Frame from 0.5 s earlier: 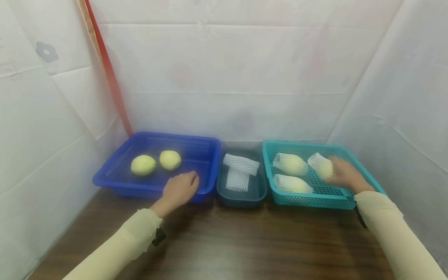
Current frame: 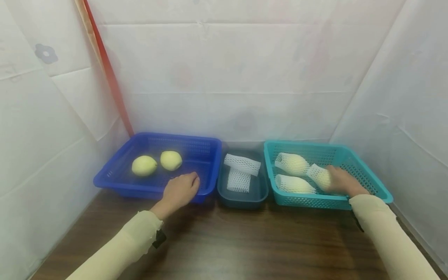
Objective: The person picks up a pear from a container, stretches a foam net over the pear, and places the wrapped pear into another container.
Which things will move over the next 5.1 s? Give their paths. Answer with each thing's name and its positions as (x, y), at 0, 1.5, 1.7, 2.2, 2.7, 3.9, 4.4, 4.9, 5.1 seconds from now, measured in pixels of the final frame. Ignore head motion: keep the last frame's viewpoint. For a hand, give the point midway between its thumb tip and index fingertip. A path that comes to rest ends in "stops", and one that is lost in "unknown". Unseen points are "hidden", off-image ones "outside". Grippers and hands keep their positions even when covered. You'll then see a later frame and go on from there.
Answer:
pear in white foam net: (321, 177) (329, 182) stops
yellow pear: (144, 166) (144, 166) (144, 166) (144, 166) (144, 166) hidden hidden (147, 160) (148, 154)
left hand: (190, 183) (187, 184) (187, 184) (187, 184) (180, 176) unknown
right hand: (319, 180) (276, 186) (271, 192) stops

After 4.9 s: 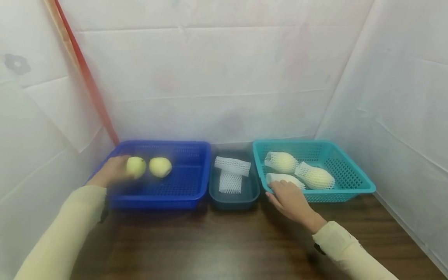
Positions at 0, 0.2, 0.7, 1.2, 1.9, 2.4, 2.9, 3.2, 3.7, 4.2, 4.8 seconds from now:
yellow pear: (135, 167) (136, 162) (147, 159) (178, 168) (221, 186) (230, 198) (233, 215) (233, 222) (232, 225) (231, 227) hidden
left hand: (128, 170) (129, 166) (142, 159) (172, 168) (215, 187) (226, 200) (228, 218) (228, 225) (226, 228) (224, 229) unknown
right hand: (262, 191) (262, 191) (262, 191) (253, 185) (221, 187) (226, 200) (228, 218) (229, 224) (228, 228) (230, 208) unknown

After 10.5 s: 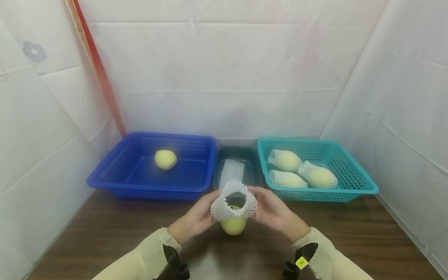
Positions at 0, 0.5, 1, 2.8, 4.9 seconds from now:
yellow pear: (233, 221) (233, 221) (233, 221) (233, 210) (229, 205)
white foam net sleeve: (234, 202) (234, 212) (234, 216) (233, 209) (229, 202)
left hand: (221, 192) (220, 202) (219, 205) (219, 199) (217, 196)
right hand: (239, 189) (238, 201) stops

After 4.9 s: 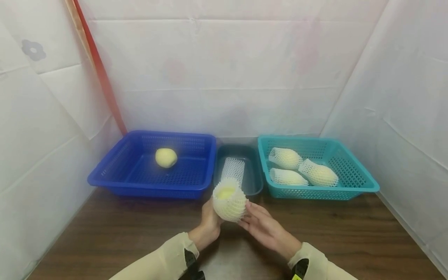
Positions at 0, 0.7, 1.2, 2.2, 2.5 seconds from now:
yellow pear: (230, 203) (234, 202) (230, 199) (241, 196) (260, 175)
white foam net sleeve: (229, 201) (234, 200) (231, 198) (241, 194) (260, 172)
left hand: (217, 194) (223, 193) (218, 198) (228, 197) (221, 192)
right hand: (236, 202) (240, 199) (240, 202) (235, 196) (254, 174)

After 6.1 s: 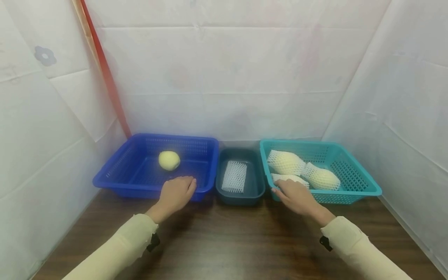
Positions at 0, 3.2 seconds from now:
yellow pear: (169, 160) (181, 141)
left hand: (185, 186) (180, 138)

